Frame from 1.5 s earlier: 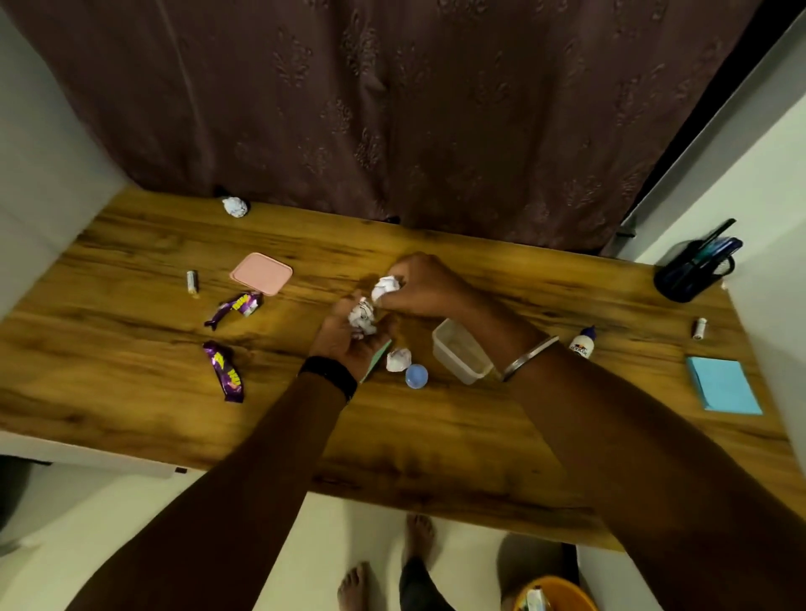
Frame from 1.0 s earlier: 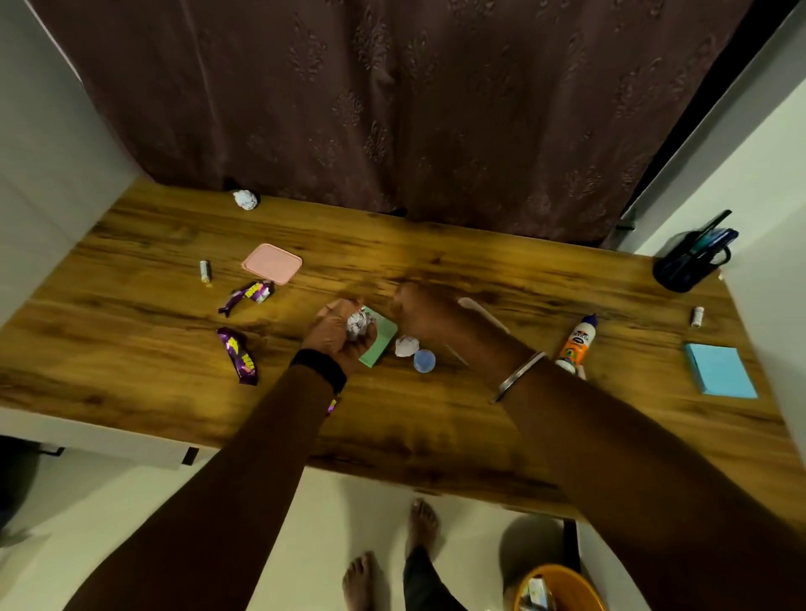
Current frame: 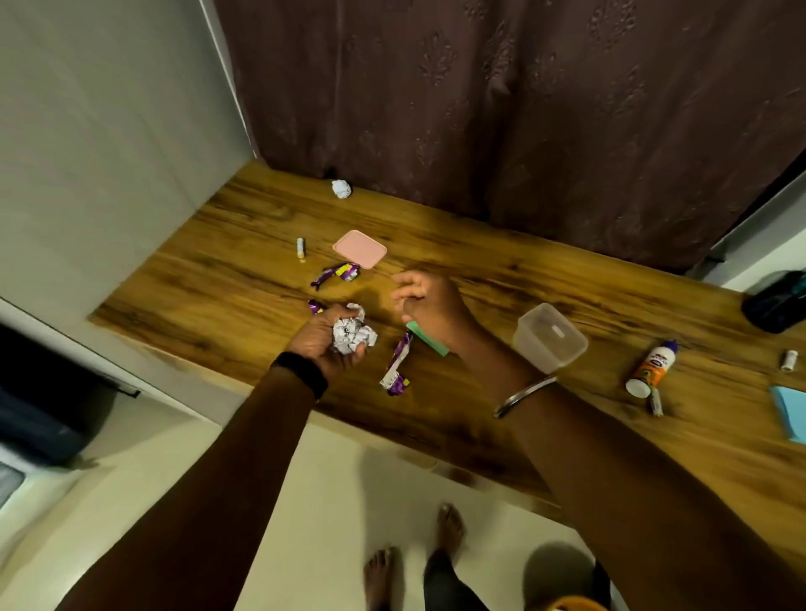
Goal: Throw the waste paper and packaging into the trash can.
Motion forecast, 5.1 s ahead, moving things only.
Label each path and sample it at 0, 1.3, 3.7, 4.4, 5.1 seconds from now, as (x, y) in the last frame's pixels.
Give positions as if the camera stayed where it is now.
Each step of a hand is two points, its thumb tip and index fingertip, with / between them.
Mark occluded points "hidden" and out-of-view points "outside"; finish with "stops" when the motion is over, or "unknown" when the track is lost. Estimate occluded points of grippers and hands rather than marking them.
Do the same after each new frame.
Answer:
crumpled printed paper wad: (351, 334) (284, 344) (303, 219) (336, 252) (494, 388)
crumpled white paper ball: (341, 189) (341, 189) (350, 206) (360, 242) hidden
purple candy wrapper: (336, 273) (336, 273) (333, 228) hidden hidden
purple candy wrapper: (316, 306) (319, 311) (301, 194) (339, 215) (519, 345)
purple candy wrapper: (397, 365) (310, 351) hidden hidden hidden
left hand: (363, 314)/(364, 315) (283, 320)/(291, 324) (304, 206)/(305, 206) (343, 228)/(356, 232) (512, 361)/(522, 372)
right hand: (407, 307)/(395, 284) (328, 314)/(330, 314) (339, 194)/(338, 193) (352, 232)/(350, 225) (524, 372)/(522, 356)

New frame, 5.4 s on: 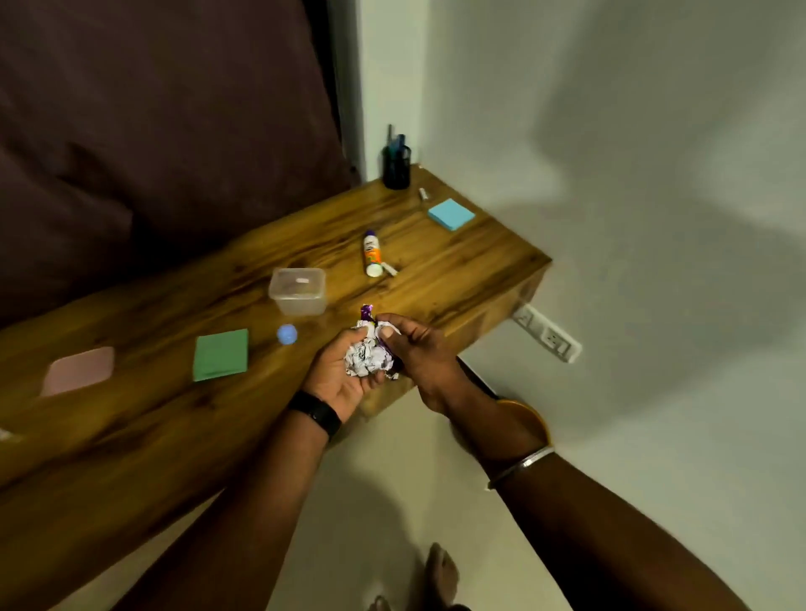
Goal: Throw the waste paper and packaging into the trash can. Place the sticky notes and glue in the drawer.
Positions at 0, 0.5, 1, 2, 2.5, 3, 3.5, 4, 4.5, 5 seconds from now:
crumpled printed paper wad: (368, 355) (513, 373) (535, 411) (526, 418) hidden hidden hidden hidden hidden hidden
purple candy wrapper: (366, 314) (525, 342) hidden hidden hidden hidden hidden hidden hidden hidden
left hand: (368, 331)/(380, 332) (524, 356)/(533, 361) (544, 394)/(547, 406) (520, 397)/(526, 417) (519, 393)/(519, 413) (542, 356)/(547, 367) (519, 269)/(518, 266) (397, 248)/(385, 233) (392, 253)/(382, 234) (441, 224)/(429, 219)
right hand: (383, 332)/(373, 325) (536, 363)/(527, 355) (561, 409)/(547, 406) (554, 432)/(535, 432) (561, 432)/(537, 434) (589, 372)/(565, 369) (569, 260)/(545, 261) (426, 215)/(411, 218) (402, 247)/(395, 229) (453, 220)/(458, 211)

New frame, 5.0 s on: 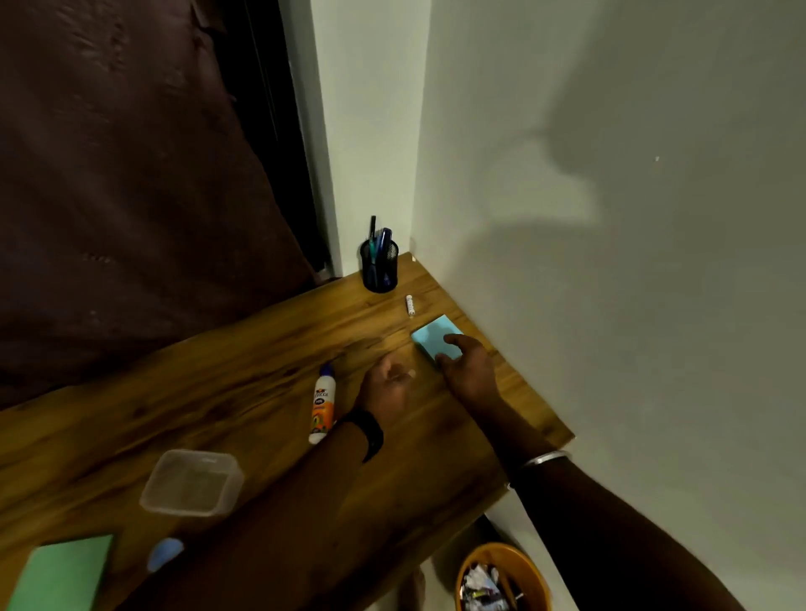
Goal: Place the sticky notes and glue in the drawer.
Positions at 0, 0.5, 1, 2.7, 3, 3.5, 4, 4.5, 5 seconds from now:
blue sticky note pad: (437, 336) (436, 348) (390, 346) (47, 582) (24, 540) (190, 420) (182, 412) (26, 506) outside
green sticky note pad: (60, 576) (60, 576) (60, 576) outside (94, 537) (236, 429) (235, 409) (100, 490) outside
white and orange glue bottle: (322, 404) (322, 404) (322, 404) (322, 404) (322, 404) (323, 402) (250, 375) (93, 550) outside
left hand: (417, 374)/(404, 355) (420, 357)/(410, 339) (381, 356)/(383, 354) (23, 586)/(20, 589) outside/(13, 539) (177, 430)/(184, 420) (169, 422)/(186, 403) outside/(41, 491) outside
right hand: (438, 360)/(447, 342) (438, 345)/(454, 326) (401, 339)/(400, 341) (54, 586)/(60, 579) (94, 470)/(80, 468) (305, 412)/(327, 398) (236, 407)/(246, 383) (142, 479)/(133, 477) (132, 587)/(130, 556)

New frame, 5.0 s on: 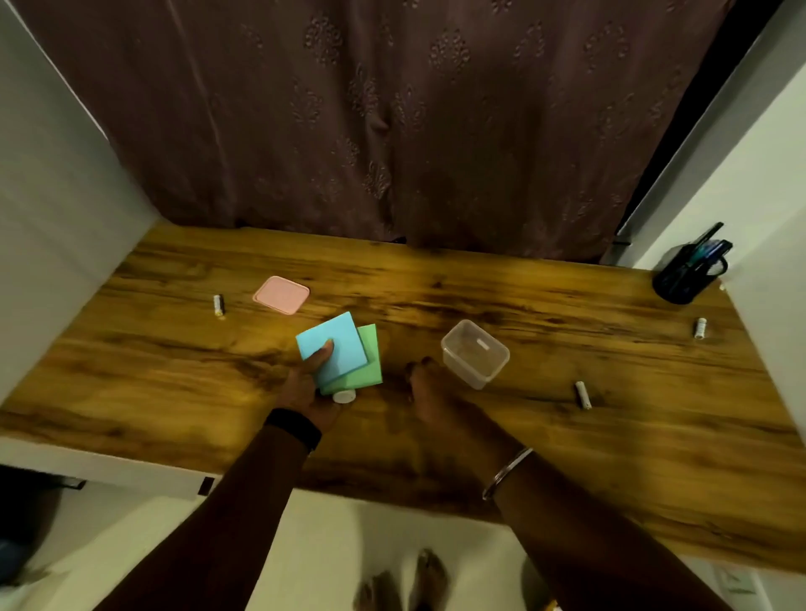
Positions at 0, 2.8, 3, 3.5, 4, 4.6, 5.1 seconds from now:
blue sticky note pad: (331, 348) outside outside outside outside outside outside
green sticky note pad: (360, 362) outside outside outside outside outside outside
white and orange glue bottle: (344, 396) (166, 594) outside (191, 608) (220, 593) outside outside
wooden drawer: hidden (163, 548) (131, 586) stops
left hand: (338, 344)/(344, 341) outside/(172, 606) outside outside/(209, 587) outside/(239, 582) (210, 607)/(226, 576) (217, 605)/(227, 575)
right hand: (410, 389)/(410, 370) outside outside outside (260, 567)/(265, 560) outside/(313, 567) (308, 585)/(310, 578)

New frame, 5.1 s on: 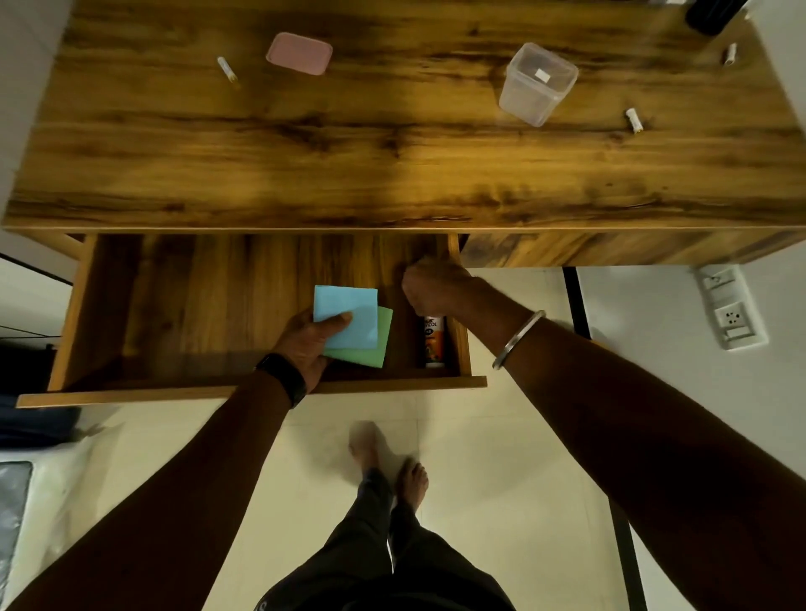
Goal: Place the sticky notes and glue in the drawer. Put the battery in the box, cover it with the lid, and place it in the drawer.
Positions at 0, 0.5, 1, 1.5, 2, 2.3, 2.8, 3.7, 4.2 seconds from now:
blue sticky note pad: (345, 317) (372, 330) (399, 344) (398, 346) (398, 346) (398, 346) (398, 346) (398, 346) hidden
green sticky note pad: (369, 345) (400, 334) hidden hidden hidden hidden hidden hidden hidden
small round blue container: hidden hidden hidden (376, 321) (417, 360) (418, 361) (418, 361) (418, 361) hidden
wooden drawer: (259, 317) (259, 317) (259, 317) (259, 317) (259, 317) (259, 317) (259, 317) (269, 284) (284, 240)
left hand: (352, 315)/(347, 302) (369, 309)/(362, 310) (373, 347)/(370, 337) (377, 313)/(368, 309) (365, 329)/(368, 324) (367, 320)/(369, 318) (291, 407)/(303, 417) (282, 320)/(281, 314) (302, 241)/(298, 233)
right hand: (418, 302)/(417, 299) (392, 316)/(382, 300) (408, 320)/(398, 310) (376, 318)/(369, 304) (423, 364)/(413, 357) (387, 314)/(381, 310) (363, 406)/(360, 415) (359, 309)/(361, 308) (374, 248)/(371, 236)

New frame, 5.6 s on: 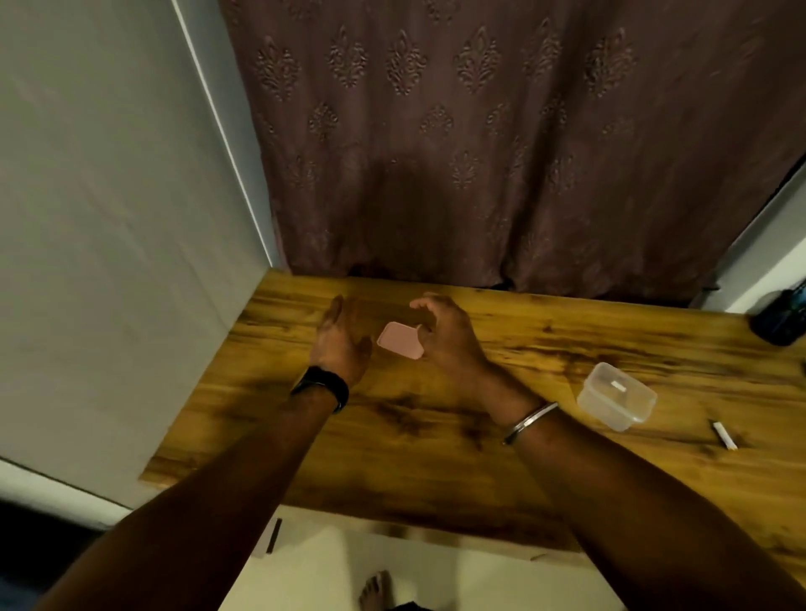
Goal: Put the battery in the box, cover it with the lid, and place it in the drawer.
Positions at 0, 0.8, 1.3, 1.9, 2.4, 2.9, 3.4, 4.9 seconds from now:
small white battery: hidden (349, 352) (433, 339) (607, 406) (718, 430) (715, 419) (739, 409) hidden
small white battery: (724, 435) (724, 435) (724, 435) (724, 435) (724, 435) (734, 415) (740, 414) hidden
small white battery: outside outside outside outside outside outside outside (704, 418)
left hand: (365, 338)/(349, 296) (351, 360)/(348, 342) (430, 332)/(430, 337) (612, 398)/(609, 407) (715, 434)/(714, 433) (718, 414)/(710, 417) (750, 400)/(744, 402) (734, 397)/(733, 412)
right hand: (425, 329)/(414, 306) (410, 343)/(401, 329) (429, 349)/(427, 341) (602, 412)/(618, 431) (732, 425)/(764, 459) (734, 412)/(734, 438) outside/(805, 395) (735, 407)/(733, 405)

